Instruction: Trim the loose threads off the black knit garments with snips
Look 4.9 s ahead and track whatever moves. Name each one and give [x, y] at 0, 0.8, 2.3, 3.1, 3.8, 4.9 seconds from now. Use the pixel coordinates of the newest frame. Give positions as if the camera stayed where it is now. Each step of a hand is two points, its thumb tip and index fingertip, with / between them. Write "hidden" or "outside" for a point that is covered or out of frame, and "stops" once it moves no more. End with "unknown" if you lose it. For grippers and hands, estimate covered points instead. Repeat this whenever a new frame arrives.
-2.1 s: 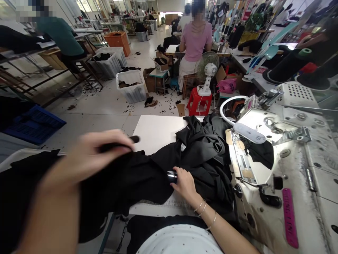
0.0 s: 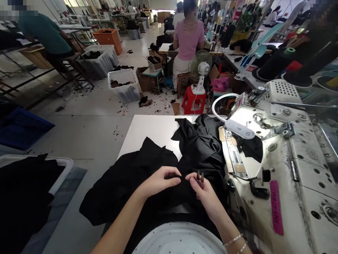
metal thread snips: [200, 179] hidden [198, 185] [190, 200] [190, 190] [195, 168]
black knit garment: [177, 198] [181, 203] [182, 201] [181, 203] [179, 204] [141, 175]
left hand: [183, 180]/[180, 184] [185, 183]/[185, 187] [186, 187]/[179, 185] [185, 195]/[184, 194] [184, 184]/[183, 180] [131, 197]/[133, 191]
right hand: [190, 177]/[186, 183] [188, 183]/[190, 192] [184, 185]/[188, 192] [188, 192]/[188, 203] [178, 193]/[182, 190] [188, 170]/[191, 164]

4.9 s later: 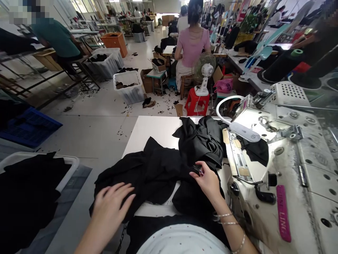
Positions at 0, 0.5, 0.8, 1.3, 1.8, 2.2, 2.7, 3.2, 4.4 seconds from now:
metal thread snips: [198, 170] [239, 179] [225, 202] [211, 185] [216, 198] [219, 196] [208, 185] [199, 178] hidden
black knit garment: [145, 175] [135, 181] hidden hidden hidden hidden hidden hidden hidden
black knit garment: [195, 194] [205, 190] [170, 184] [179, 194] [183, 195] [188, 201] [178, 197] [173, 193] [172, 194]
right hand: [191, 171]/[194, 165] [227, 169]/[228, 171] [214, 197]/[219, 202] [203, 182]/[209, 177] [208, 196]/[212, 198] [207, 200]/[209, 195] [196, 187]/[197, 175] [192, 180]/[194, 186] [201, 186]/[197, 188]

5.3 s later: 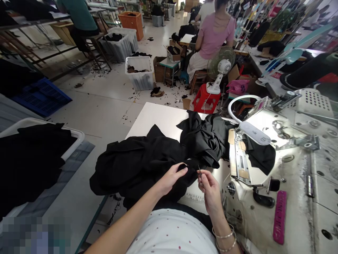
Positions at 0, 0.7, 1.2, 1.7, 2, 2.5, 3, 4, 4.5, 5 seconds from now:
metal thread snips: [200, 174] [215, 192] [238, 199] [204, 161] [207, 164] [201, 133] [212, 169] [203, 159] [259, 113] [204, 171]
black knit garment: [169, 180] [178, 176] [185, 181] [156, 170] [140, 163] [153, 163] [161, 160] [176, 158] hidden [144, 165]
black knit garment: hidden hidden hidden [203, 136] [203, 136] [207, 137] [202, 142] [202, 141] [213, 123] [187, 149]
left hand: [191, 168]/[189, 170] [175, 197]/[182, 185] [152, 189]/[160, 190] unknown
right hand: [199, 174]/[196, 172] [203, 192]/[209, 194] [222, 190]/[228, 199] [198, 161]/[198, 160] [198, 159]/[205, 156] [196, 131]/[196, 130] [209, 162]/[206, 169] [202, 156]/[199, 152] [241, 113]/[234, 97] [195, 170]/[196, 166]

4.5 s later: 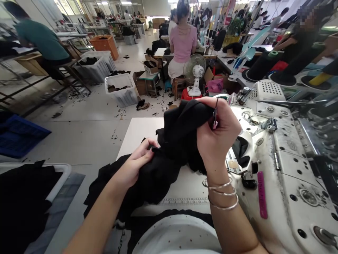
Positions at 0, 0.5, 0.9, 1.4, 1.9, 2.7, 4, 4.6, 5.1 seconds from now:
metal thread snips: [215, 116] [198, 172] [197, 182] [187, 166] [180, 198] [188, 183] hidden [277, 155] [185, 179]
black knit garment: hidden [128, 185] [130, 188] [135, 184] [139, 182] [136, 184] [144, 192] [144, 192] hidden
black knit garment: [185, 131] [178, 155] [180, 157] [174, 157] [172, 157] [172, 157] [204, 154] [195, 155] [150, 175]
left hand: [155, 150]/[155, 150] [159, 171]/[156, 181] [167, 196]/[165, 191] [172, 196]/[173, 196] [174, 193]/[171, 194] [174, 194]/[172, 195] [151, 118]/[145, 113] [170, 174]/[173, 169] [131, 178]/[133, 168]
right hand: [204, 118]/[194, 107] [189, 174]/[190, 169] [191, 180]/[189, 178] [184, 170]/[186, 165] [181, 192]/[180, 200] [180, 185]/[182, 174] [306, 162]/[285, 184] [257, 147]/[253, 163] [177, 180]/[181, 185]

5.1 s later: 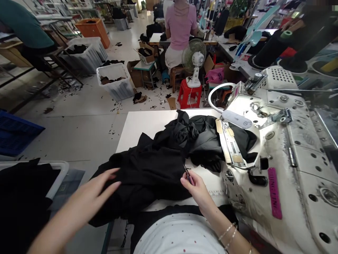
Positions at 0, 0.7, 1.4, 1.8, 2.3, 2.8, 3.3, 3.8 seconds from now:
metal thread snips: [189, 175] [193, 180] [182, 182] [181, 183] [194, 162] [197, 153] [194, 158] [188, 162]
left hand: [130, 177]/[132, 166] [181, 177]/[178, 176] [181, 185]/[179, 186] [181, 189]/[177, 189] [178, 199]/[178, 200] [184, 163]/[181, 154] [178, 164]/[179, 165] [183, 170]/[179, 157]
right hand: [180, 177]/[184, 181] [185, 179]/[186, 184] [184, 181]/[184, 188] [183, 183]/[183, 189] [193, 164]/[191, 165] [189, 154]/[188, 150] [189, 158]/[188, 157] [181, 162]/[184, 166]

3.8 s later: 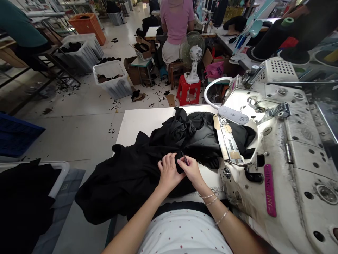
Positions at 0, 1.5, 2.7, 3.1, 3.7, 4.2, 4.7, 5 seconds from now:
metal thread snips: [185, 160] [187, 168] [268, 122] [183, 158] [183, 167] [179, 171] [173, 170] [174, 169]
black knit garment: [151, 173] [159, 178] [110, 192] hidden hidden hidden hidden hidden
black knit garment: [182, 133] [182, 133] [188, 165] [150, 186] [152, 187] [156, 188] stops
left hand: [181, 168]/[176, 155] [175, 165]/[175, 168] unknown
right hand: [178, 160]/[181, 165] [188, 167]/[187, 172] [230, 119]/[222, 125] [172, 161]/[176, 166] [174, 170]/[173, 169] [180, 169]/[178, 171] [174, 170]/[173, 174] [175, 168]/[175, 174]

